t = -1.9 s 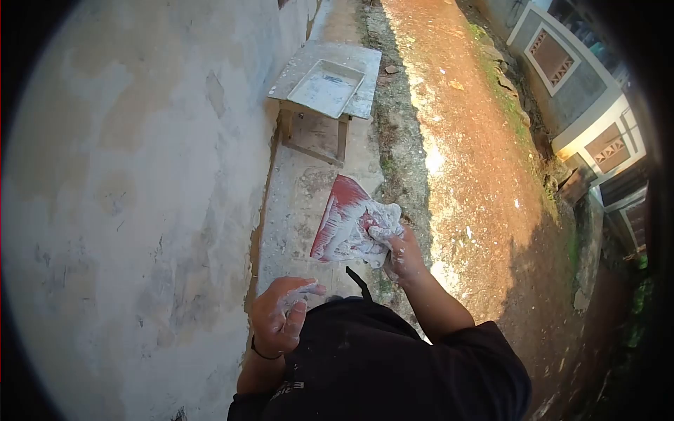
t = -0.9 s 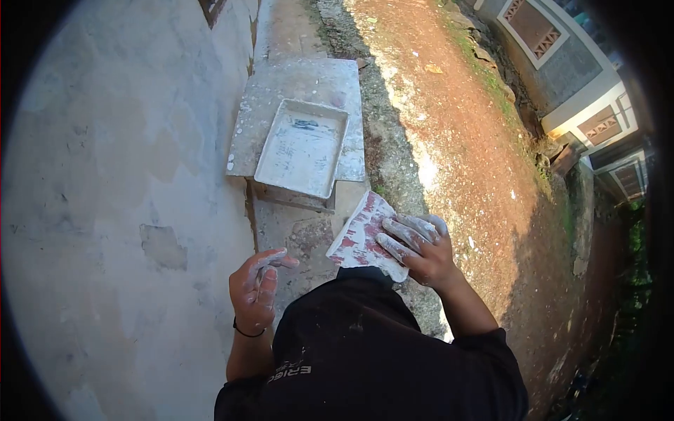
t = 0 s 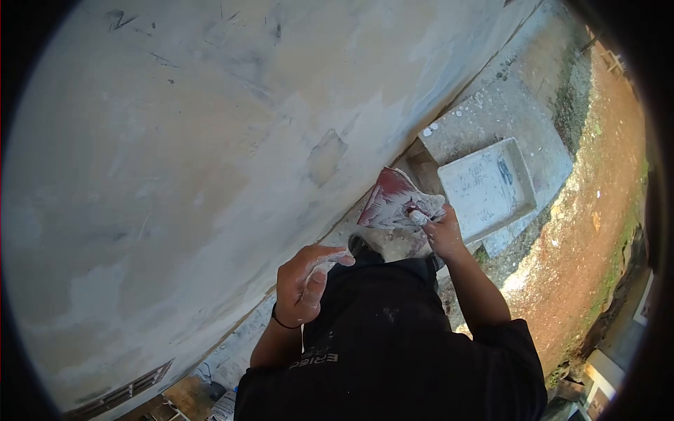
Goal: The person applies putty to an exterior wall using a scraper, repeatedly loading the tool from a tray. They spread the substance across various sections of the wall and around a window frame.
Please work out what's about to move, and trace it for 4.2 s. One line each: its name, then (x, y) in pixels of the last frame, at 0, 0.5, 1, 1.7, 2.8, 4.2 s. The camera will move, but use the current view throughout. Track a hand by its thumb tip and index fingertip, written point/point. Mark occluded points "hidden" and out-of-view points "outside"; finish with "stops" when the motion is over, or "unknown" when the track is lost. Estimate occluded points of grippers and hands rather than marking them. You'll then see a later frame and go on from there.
red putty scraper: (398, 202) (302, 237) (277, 208) (277, 206) (505, 228) (520, 185)
left hand: (320, 272)/(338, 250) (287, 282)/(305, 265) (265, 298)/(285, 282) (270, 314)/(287, 294) (500, 273)/(503, 263) (518, 173)/(525, 175)
right hand: (412, 216)/(407, 207) (314, 239)/(309, 233) (289, 212)/(285, 205) (291, 216)/(284, 206) (506, 242)/(508, 237) (513, 191)/(516, 185)

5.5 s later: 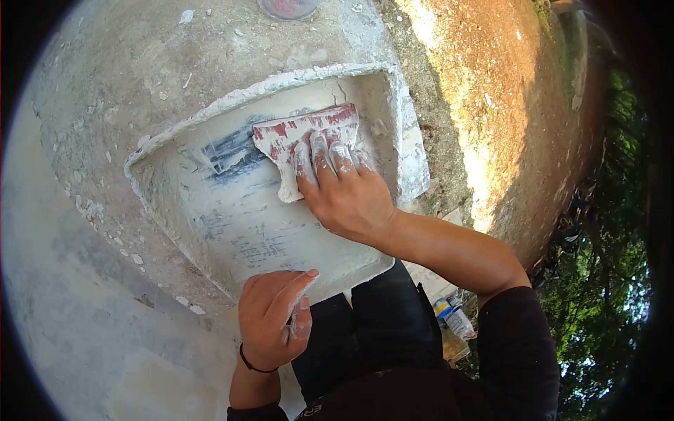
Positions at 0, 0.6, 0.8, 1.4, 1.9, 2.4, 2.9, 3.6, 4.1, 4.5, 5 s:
red putty scraper: (306, 143) (286, 166) (286, 145) (286, 187) (296, 287) (562, 389) (526, 380) (474, 406) (459, 401) (460, 400) (452, 405)
left hand: (300, 298)/(311, 273) (311, 304)/(322, 281) (308, 305)/(319, 282) (287, 333)/(295, 316) outside/(275, 420) outside (524, 407)/(526, 403) (499, 392)/(497, 393) (481, 392)/(478, 392) (477, 391)/(475, 390) (467, 395)/(465, 395)
right hand: (316, 191)/(307, 166) (297, 215)/(286, 190) (306, 188)/(297, 166) (320, 211)/(308, 204) (328, 298)/(321, 290) (563, 389)/(568, 379) (521, 385)/(525, 379) (471, 411)/(473, 407) (457, 406)/(455, 403) (459, 403)/(458, 402) (452, 406)/(450, 407)

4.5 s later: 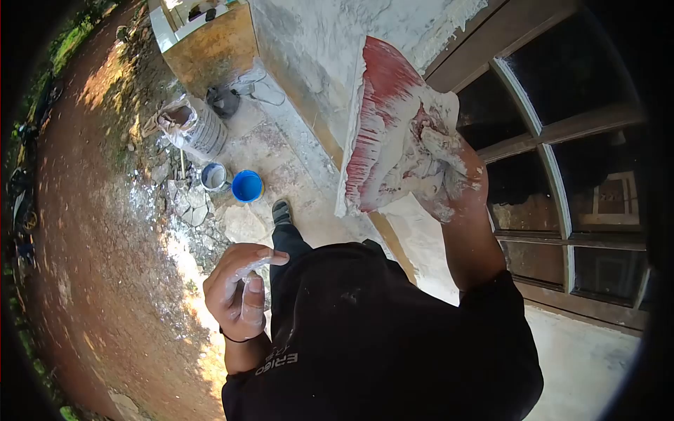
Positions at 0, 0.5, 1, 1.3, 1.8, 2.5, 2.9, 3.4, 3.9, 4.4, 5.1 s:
red putty scraper: (394, 135) outside outside outside outside outside outside outside outside outside outside
left hand: (260, 278)/(265, 251) (225, 7)/(234, 6) outside outside outside outside outside outside outside stops
right hand: (431, 137)/(405, 109) outside outside outside outside outside outside outside outside outside outside

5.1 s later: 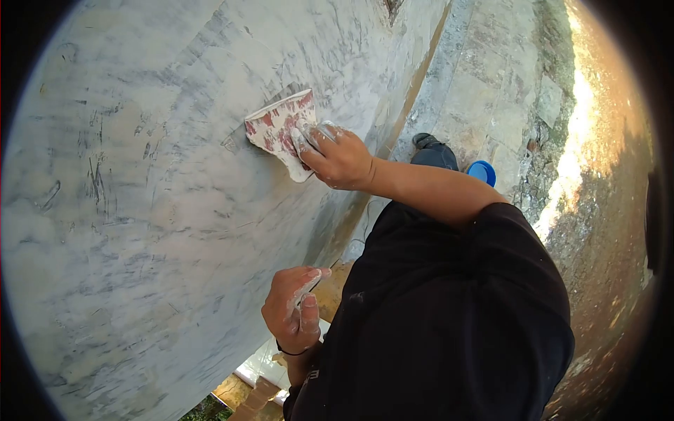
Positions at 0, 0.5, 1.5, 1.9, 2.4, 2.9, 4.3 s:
red putty scraper: (284, 127) (299, 123) (358, 103) outside hidden hidden hidden
left hand: (312, 291)/(314, 274) (323, 299)/(325, 281) (381, 184)/(376, 159) outside unknown
right hand: (310, 161)/(298, 151) (337, 121)/(324, 111) (396, 111)/(377, 98) outside unknown

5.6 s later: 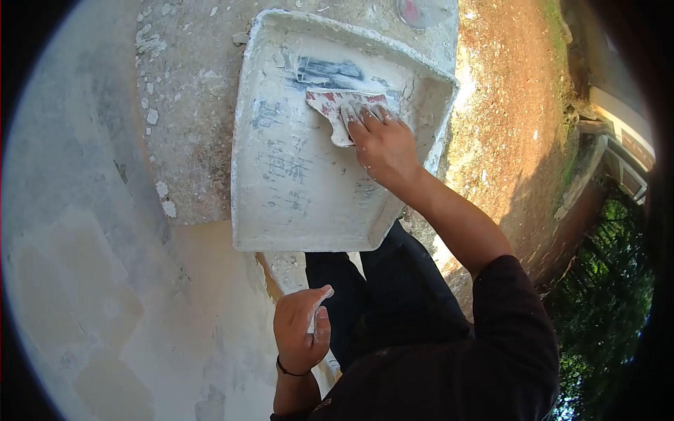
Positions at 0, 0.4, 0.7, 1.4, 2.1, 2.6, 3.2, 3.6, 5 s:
red putty scraper: (345, 111) (350, 129) (328, 133) (303, 93) (303, 73) (314, 64) (323, 63) (307, 79) outside
left hand: (322, 308)/(327, 292) (300, 299)/(302, 284) (297, 299)/(300, 282) (291, 300)/(292, 285) (281, 303)/(285, 291) (283, 305)/(285, 293) (290, 305)/(294, 293) (302, 314)/(303, 300) outside
right hand: (358, 141)/(353, 127) (380, 167)/(369, 147) (353, 168)/(339, 148) (317, 122)/(313, 111) (329, 95)/(324, 89) (336, 92)/(333, 86) (344, 88)/(338, 82) (336, 96)/(331, 93) outside

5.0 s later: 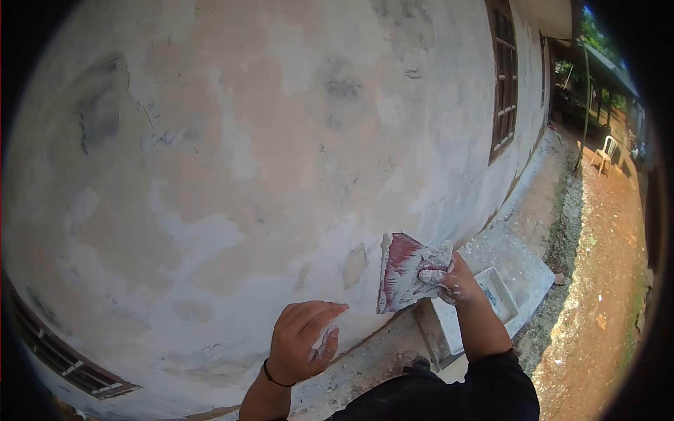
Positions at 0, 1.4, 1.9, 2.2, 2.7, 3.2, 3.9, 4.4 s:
red putty scraper: (411, 272) (364, 96) (340, 105) (352, 105) (343, 95) (374, 98) (304, 104) (352, 137)
left hand: (330, 328)/(340, 310) (335, 242)/(339, 225) (341, 243)/(348, 223) (340, 244)/(348, 225) (338, 250)/(349, 231) (338, 256)/(349, 237) (356, 250)/(369, 232) (351, 245)/(362, 226)
right hand: (424, 274)/(418, 254) (386, 100)/(381, 98) (344, 131)/(348, 124) (371, 110)/(366, 106) (339, 118)/(342, 112) (391, 103)/(387, 98) (308, 131)/(312, 124) (373, 142)/(362, 137)

